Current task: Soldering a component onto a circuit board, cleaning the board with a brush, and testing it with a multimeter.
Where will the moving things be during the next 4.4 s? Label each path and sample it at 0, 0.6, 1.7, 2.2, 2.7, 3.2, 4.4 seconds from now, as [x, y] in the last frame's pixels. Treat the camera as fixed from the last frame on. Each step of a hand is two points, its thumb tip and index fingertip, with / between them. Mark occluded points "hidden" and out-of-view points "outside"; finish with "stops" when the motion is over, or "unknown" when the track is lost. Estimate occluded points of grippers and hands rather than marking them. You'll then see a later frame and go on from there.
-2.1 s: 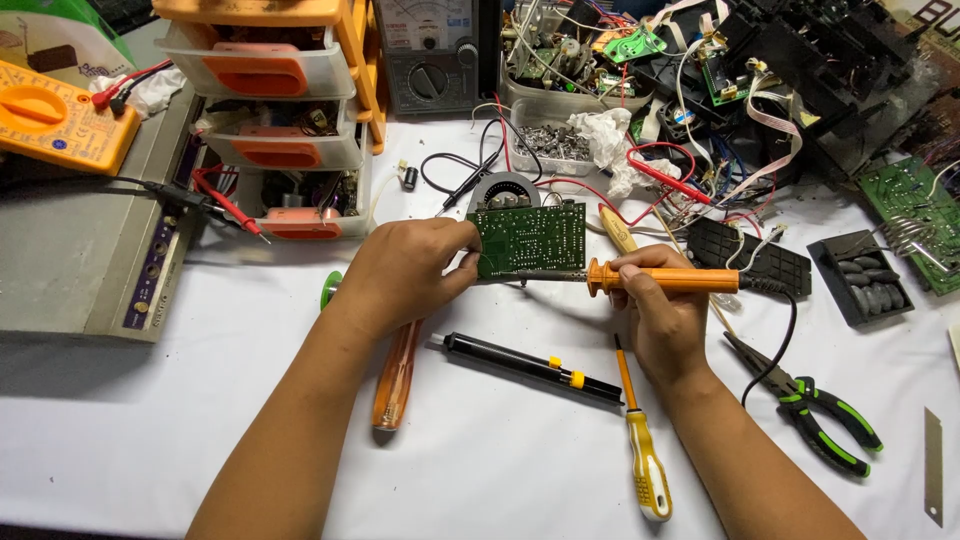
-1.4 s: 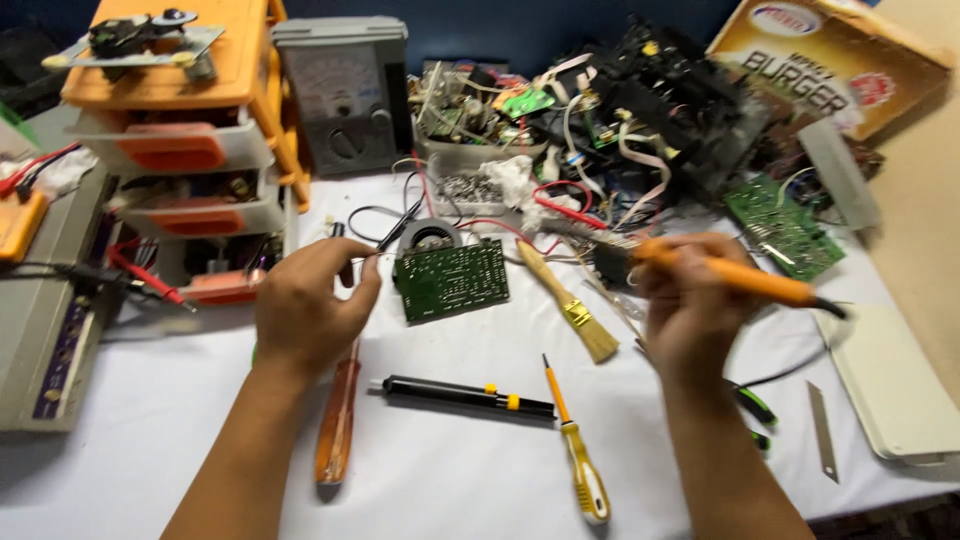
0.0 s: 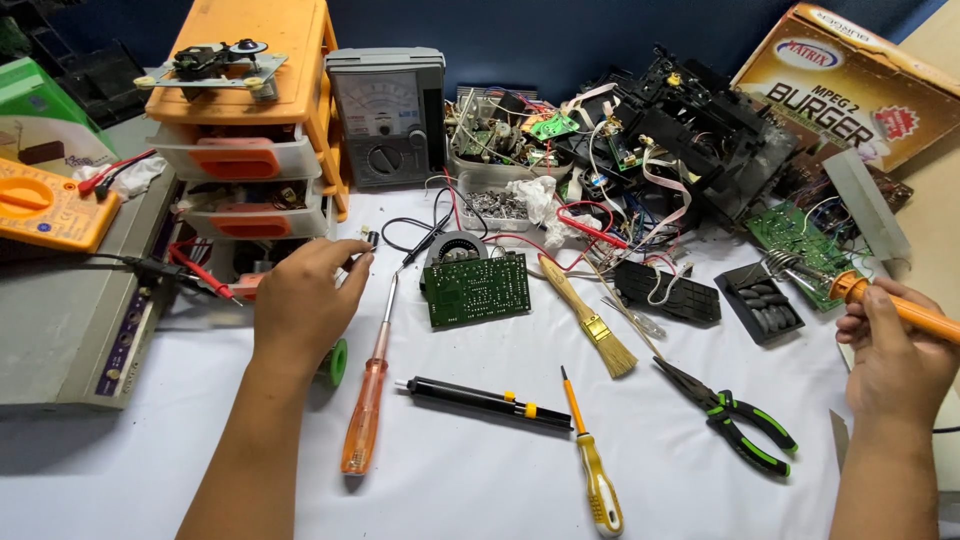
orange soldering iron: [878, 297] [853, 288] stops
wooden-handled brush: [588, 316] [588, 316] [592, 276] [578, 309] [554, 330] [544, 335] [559, 303]
left hand: [365, 261]/[366, 251] [427, 306]/[440, 260] [425, 332]/[430, 260] [424, 329]/[433, 262] stops
right hand: [872, 288]/[879, 281] [653, 345]/[650, 323] [566, 299]/[572, 278] [542, 303]/[543, 295] [526, 326]/[524, 313] [515, 326]/[515, 315] [521, 301]/[525, 287]

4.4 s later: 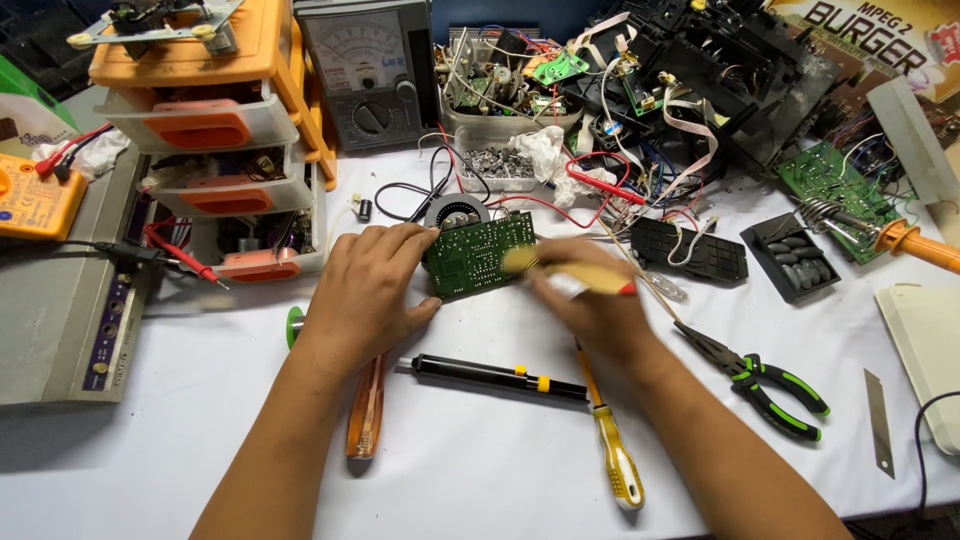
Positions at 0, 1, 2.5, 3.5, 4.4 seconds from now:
wooden-handled brush: [570, 273] [582, 249] [581, 245] [509, 297] [512, 293]
right hand: [529, 272]/[533, 257] [546, 242]/[550, 234] [537, 239]/[545, 224] [470, 296]/[464, 277] [473, 298]/[464, 278]

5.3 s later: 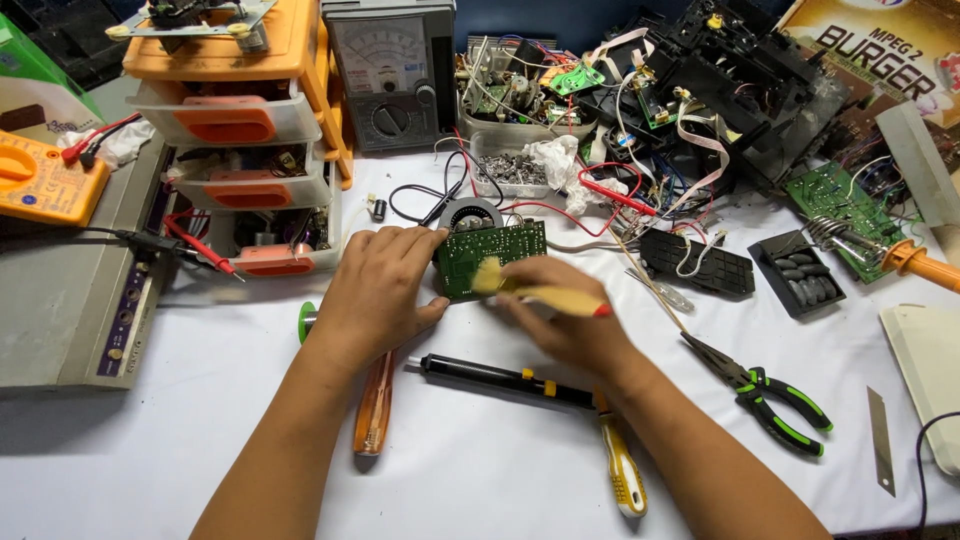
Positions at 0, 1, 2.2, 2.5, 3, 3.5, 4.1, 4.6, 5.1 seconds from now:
wooden-handled brush: [542, 294] [566, 273] [584, 265] [583, 274] [586, 271] [610, 255] stops
left hand: [437, 302]/[443, 234] [438, 301]/[442, 234] [440, 303]/[434, 231] [443, 306]/[434, 228] [447, 303]/[440, 234] [456, 304]/[440, 236] stops
right hand: [504, 298]/[502, 278] [531, 274]/[536, 255] [544, 264]/[552, 247] [544, 267]/[545, 243] [548, 263]/[553, 240] [562, 251]/[577, 231] stops

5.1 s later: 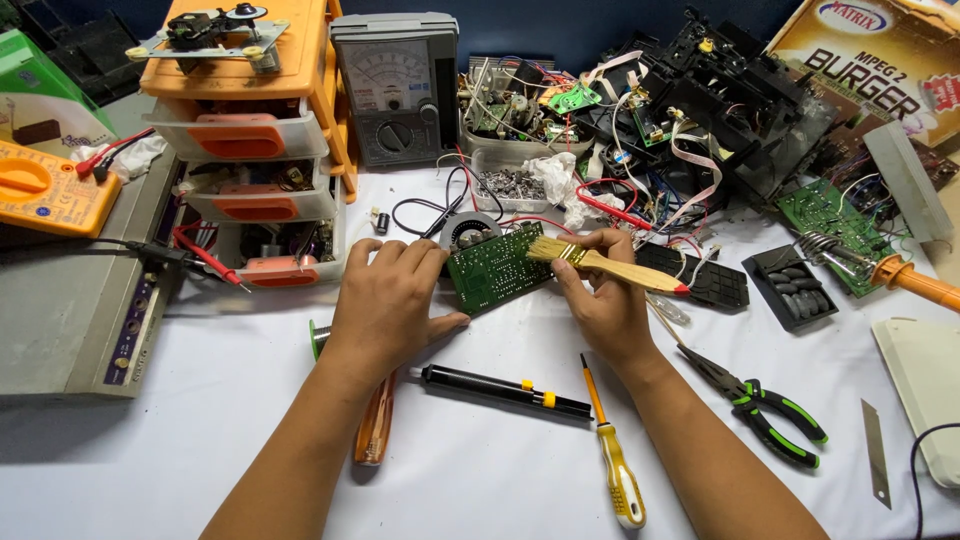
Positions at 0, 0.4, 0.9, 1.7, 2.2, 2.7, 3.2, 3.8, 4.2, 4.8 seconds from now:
wooden-handled brush: [607, 266] [605, 265] [615, 210] [553, 264] [529, 282] [512, 291] [526, 271] [556, 264] [545, 269] [529, 278]
right hand: [557, 263]/[582, 244] [558, 260]/[584, 243] [554, 210]/[583, 190] [504, 261]/[528, 246] [483, 278]/[504, 259] [461, 299]/[481, 280] [479, 277]/[505, 261] [510, 259]/[536, 238] [506, 260]/[530, 242] [488, 272]/[505, 252]

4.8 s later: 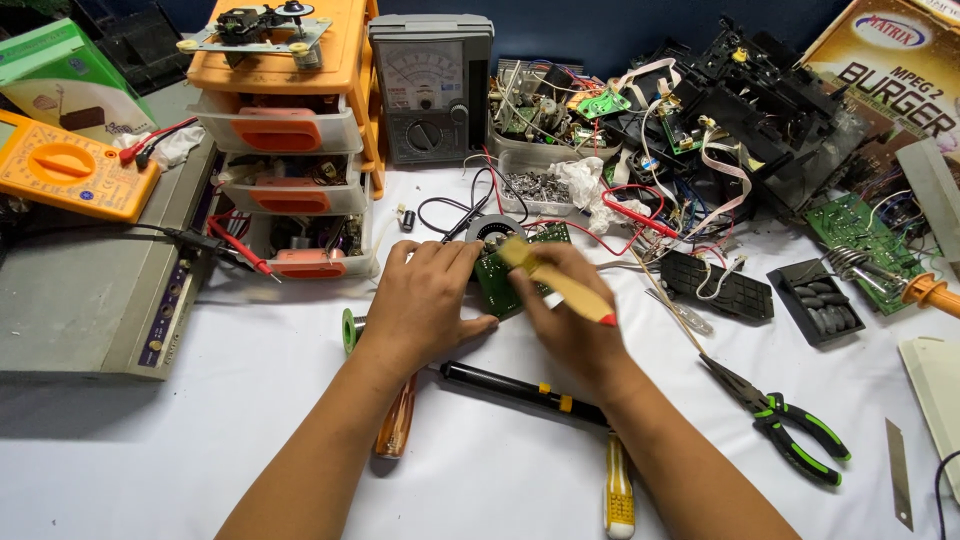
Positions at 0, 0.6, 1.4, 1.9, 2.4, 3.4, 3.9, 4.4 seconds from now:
wooden-handled brush: [557, 280] [536, 300] [560, 286] [536, 307] [537, 310] [549, 305] [557, 298] [541, 322]
right hand: [516, 273]/[534, 253] [483, 303]/[496, 282] [517, 275]/[528, 260] [503, 295]/[503, 282] [495, 302]/[498, 285] [504, 306]/[507, 285] [505, 297]/[512, 277] [501, 328]/[497, 311]

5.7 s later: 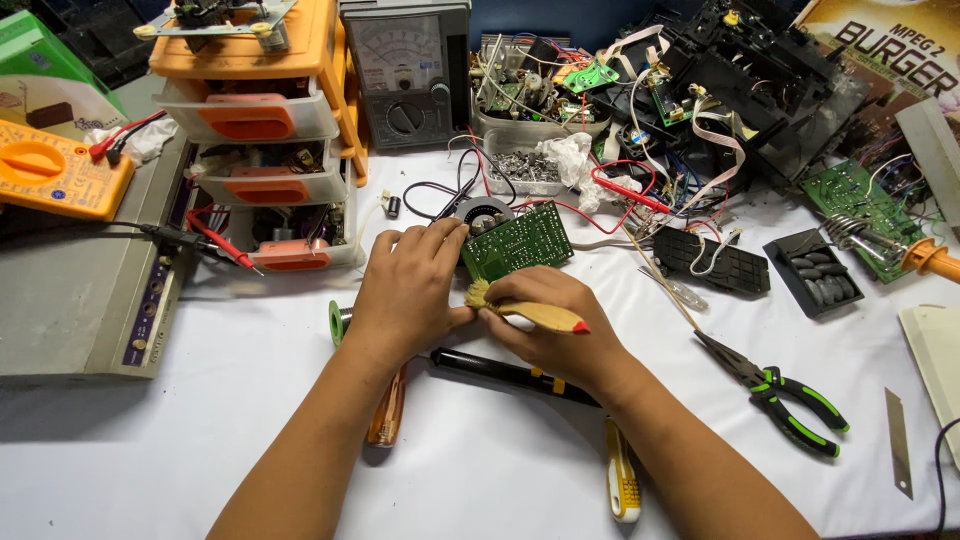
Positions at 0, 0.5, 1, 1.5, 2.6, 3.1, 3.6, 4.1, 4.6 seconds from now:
wooden-handled brush: [525, 309] [530, 302] [537, 300] [538, 299] [576, 260] [616, 239] [633, 253] [624, 264] [638, 264]
right hand: [486, 311]/[488, 302] [492, 306]/[493, 298] [502, 303]/[503, 298] [494, 306]/[498, 299] [548, 263]/[554, 255] [564, 245]/[570, 231] [578, 258]/[589, 243] [591, 255]/[596, 244] [602, 248]/[607, 236]

